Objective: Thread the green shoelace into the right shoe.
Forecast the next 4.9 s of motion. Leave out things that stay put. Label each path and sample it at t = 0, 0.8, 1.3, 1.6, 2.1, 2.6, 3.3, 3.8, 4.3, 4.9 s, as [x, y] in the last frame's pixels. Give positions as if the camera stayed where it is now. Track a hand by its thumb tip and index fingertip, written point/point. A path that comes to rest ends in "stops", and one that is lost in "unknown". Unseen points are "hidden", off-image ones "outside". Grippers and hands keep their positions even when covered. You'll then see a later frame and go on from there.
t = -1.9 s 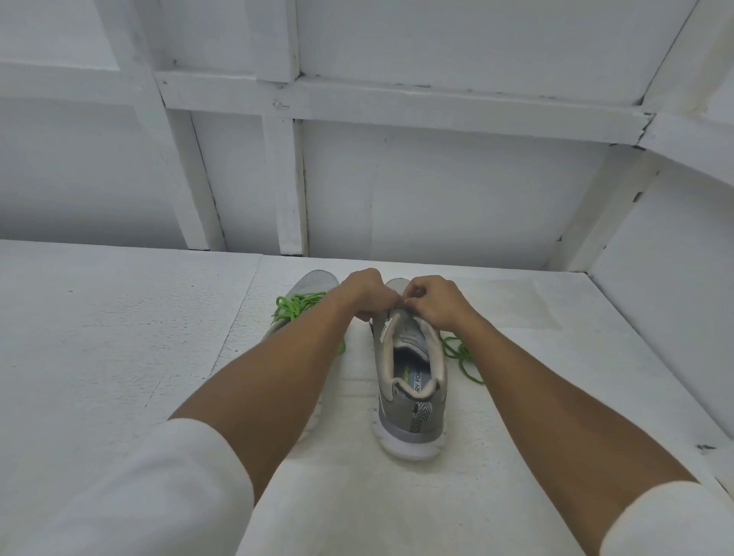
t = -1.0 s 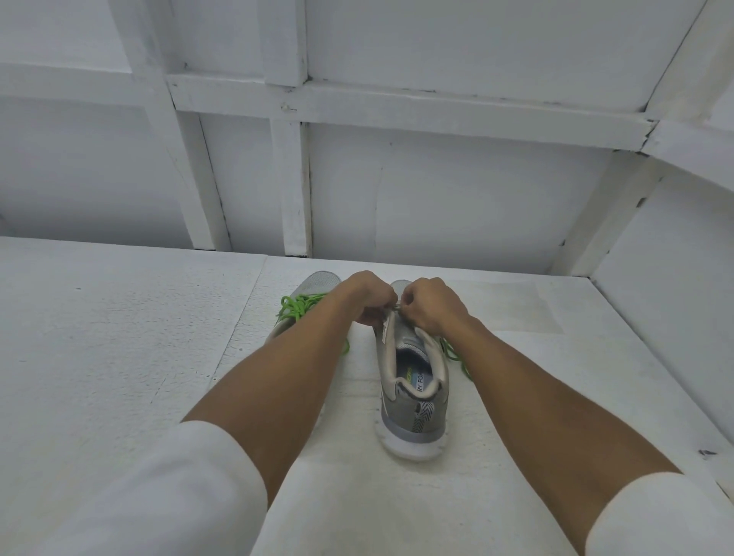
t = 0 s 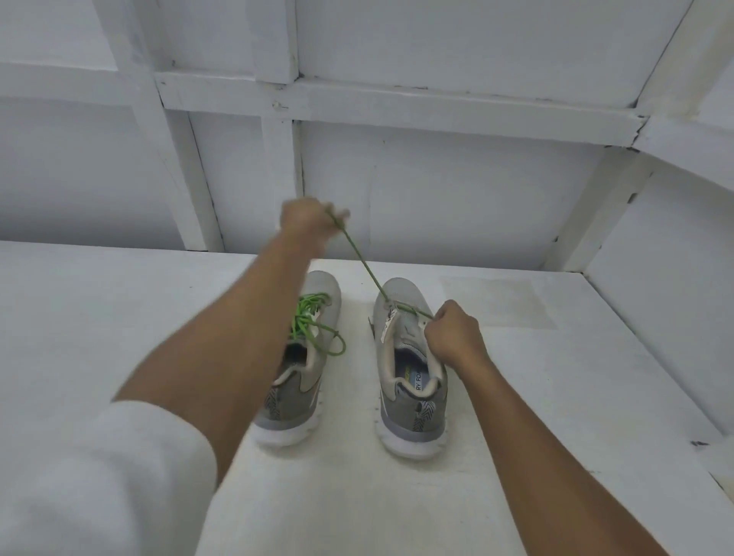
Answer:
green shoelace: [374, 281] [414, 301] [416, 301] [417, 302] [484, 278] [450, 356] [407, 309] [408, 310] [409, 310] [390, 300]
left hand: [322, 211]/[324, 205] [334, 209]/[327, 208] [403, 298]/[378, 297] [396, 300]/[375, 301] [396, 302]/[376, 300] [364, 272]/[364, 276] [338, 242]/[343, 236] unknown
right hand: [436, 324]/[439, 321] [437, 324]/[435, 318] [418, 283]/[429, 271] [439, 294]/[430, 294] [503, 277]/[489, 275] [470, 337]/[461, 327] [431, 316]/[436, 320] [435, 318]/[437, 322] [434, 324]/[434, 325] [433, 322]/[432, 326]

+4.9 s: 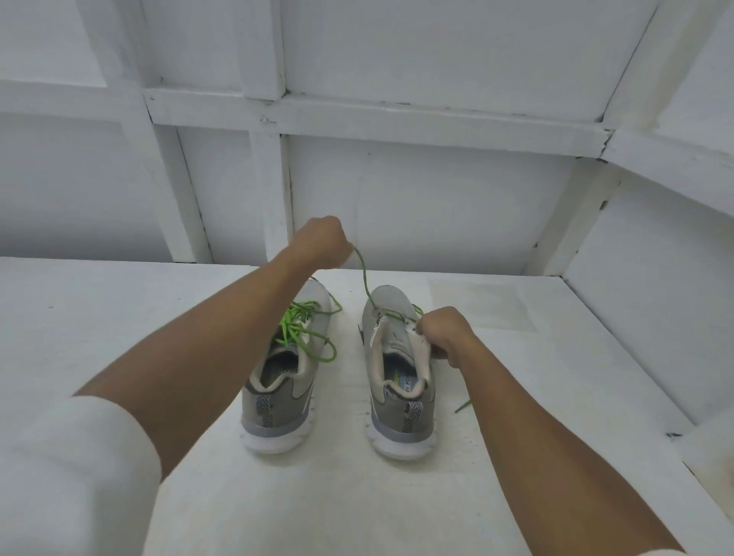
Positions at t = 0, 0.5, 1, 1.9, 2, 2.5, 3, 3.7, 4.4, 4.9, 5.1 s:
green shoelace: [378, 306] [424, 326] [429, 338] [468, 377] [468, 377] [458, 356] [430, 317] [424, 327] [401, 316] [419, 320] [429, 326]
left hand: [343, 245]/[334, 252] [370, 268]/[379, 275] [364, 303]/[367, 307] [392, 310]/[386, 311] [389, 309]/[383, 309] [394, 311]/[388, 306] [390, 315]/[379, 321] [350, 286]/[344, 291] [326, 281]/[325, 284] [356, 283]/[360, 277] [377, 288]/[360, 302]
right hand: [421, 326]/[420, 330] [426, 306]/[420, 309] [417, 305]/[422, 315] [420, 327]/[420, 327] [420, 326]/[422, 326] [415, 323]/[418, 328] [470, 239]/[469, 237] [419, 290]/[423, 298] [418, 323]/[414, 325] [422, 311]/[419, 318] [434, 291]/[431, 294]

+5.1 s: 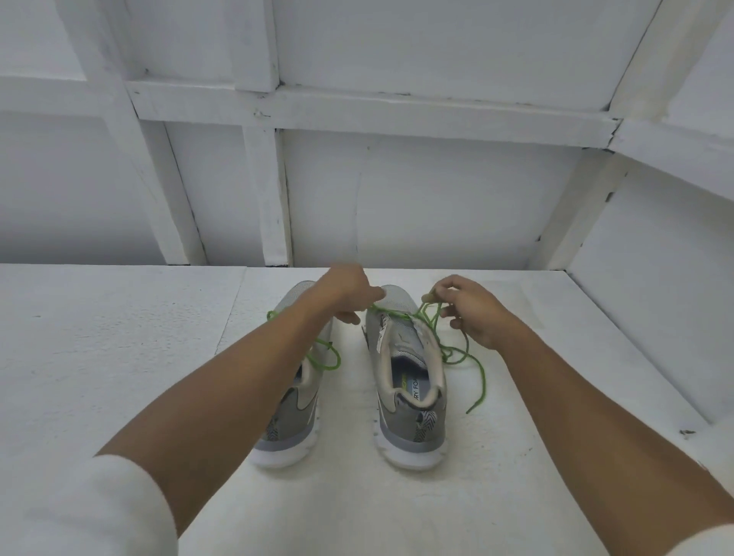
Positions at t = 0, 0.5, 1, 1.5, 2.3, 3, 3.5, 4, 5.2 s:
green shoelace: [436, 327] [444, 340] [435, 312] [441, 318] [443, 314] [430, 305] [459, 317] [468, 341] [473, 338]
left hand: [381, 288]/[364, 304] [382, 314]/[376, 323] [381, 318]/[374, 323] [411, 294]/[423, 292] [420, 300]/[423, 294] [411, 256]/[414, 243] [427, 238]/[427, 233] [453, 275]/[444, 277] [430, 263]/[440, 268]
right hand: [440, 290]/[437, 294] [421, 313]/[417, 306] [491, 237]/[495, 240] [466, 281]/[474, 287] [444, 350]/[441, 359] [461, 366]/[460, 371] [452, 317]/[471, 301] [474, 254]/[465, 249] [480, 197]/[475, 204]

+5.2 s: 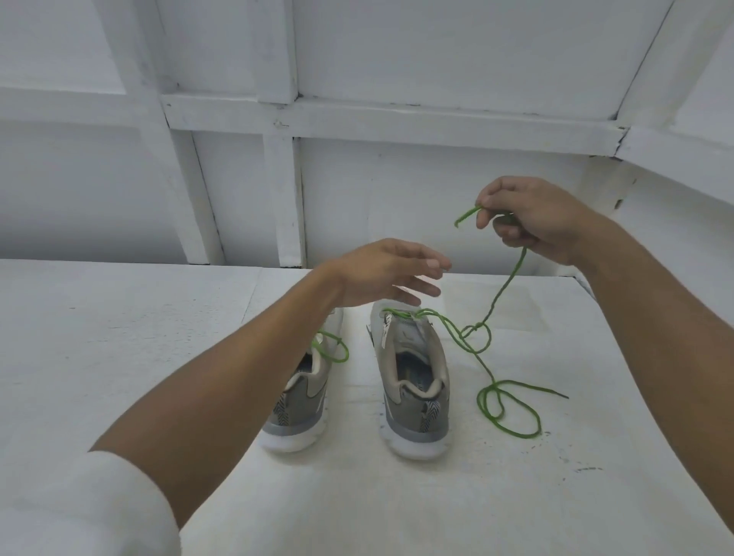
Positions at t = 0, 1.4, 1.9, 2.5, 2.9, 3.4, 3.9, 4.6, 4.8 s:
green shoelace: [476, 335] [462, 353] [460, 364] [456, 374] [454, 381] [399, 304] [403, 307] [407, 313] [404, 314]
left hand: [435, 262]/[444, 267] [391, 288]/[381, 299] [383, 311]/[380, 320] [372, 314]/[378, 322] [377, 312]/[383, 321] [251, 156]/[251, 148] [355, 291]/[352, 288] [372, 314]/[372, 304] [350, 279]/[350, 280]
right hand: [484, 200]/[479, 207] [432, 272]/[427, 276] [402, 309]/[400, 313] [399, 321]/[396, 322] [394, 315]/[391, 315] [426, 335]/[441, 343] [432, 329]/[443, 346] stops

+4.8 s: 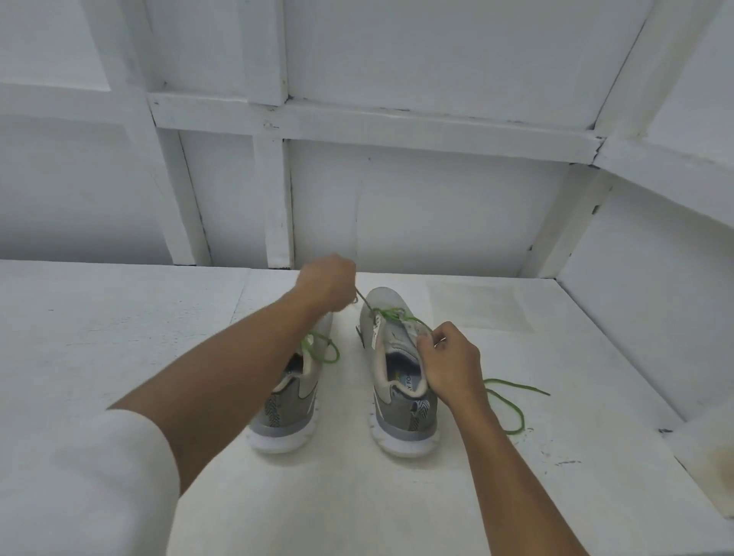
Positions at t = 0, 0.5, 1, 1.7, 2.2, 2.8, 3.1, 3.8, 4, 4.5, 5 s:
green shoelace: [393, 315] [386, 312] [381, 311] [472, 403] [472, 402] [475, 399] [475, 402] [479, 389] [467, 364] [475, 384] [459, 353]
left hand: [340, 281]/[340, 282] [356, 250]/[344, 258] [395, 273]/[401, 271] [395, 317]/[397, 316] [398, 319]/[395, 319] [400, 315]/[407, 316] [395, 317]/[389, 305] [382, 327]/[376, 321] [381, 324]/[379, 323] [381, 328]/[377, 322] [377, 323]/[374, 322]
right hand: [423, 330]/[432, 346] [420, 328]/[431, 345] [403, 319]/[415, 329] [421, 330]/[420, 332] [421, 330]/[419, 333] [412, 317]/[412, 329] [426, 321]/[415, 323] [419, 323]/[416, 318] [447, 269]/[444, 273] [419, 319]/[417, 323] [464, 277]/[469, 277]

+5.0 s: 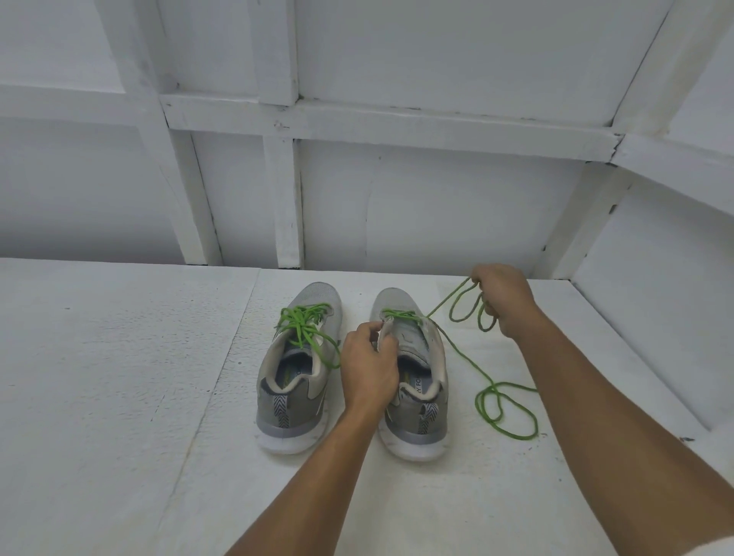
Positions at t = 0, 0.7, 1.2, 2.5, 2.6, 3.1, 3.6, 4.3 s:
green shoelace: [470, 355] [484, 385] [481, 381] [477, 377] [476, 377] [494, 399] [483, 375] [473, 369]
left hand: [387, 324]/[384, 322] [388, 326]/[385, 323] [377, 327]/[382, 330] [400, 313]/[402, 311] [397, 314]/[401, 311] [421, 310]/[420, 315] [423, 313]/[424, 311] [437, 308]/[430, 310]
right hand: [476, 278]/[481, 278] [426, 323]/[422, 325] [441, 329]/[440, 342] [433, 314]/[437, 337] [434, 314]/[442, 337] [457, 346]/[449, 332] [469, 332]/[466, 310] [443, 293]/[442, 294]

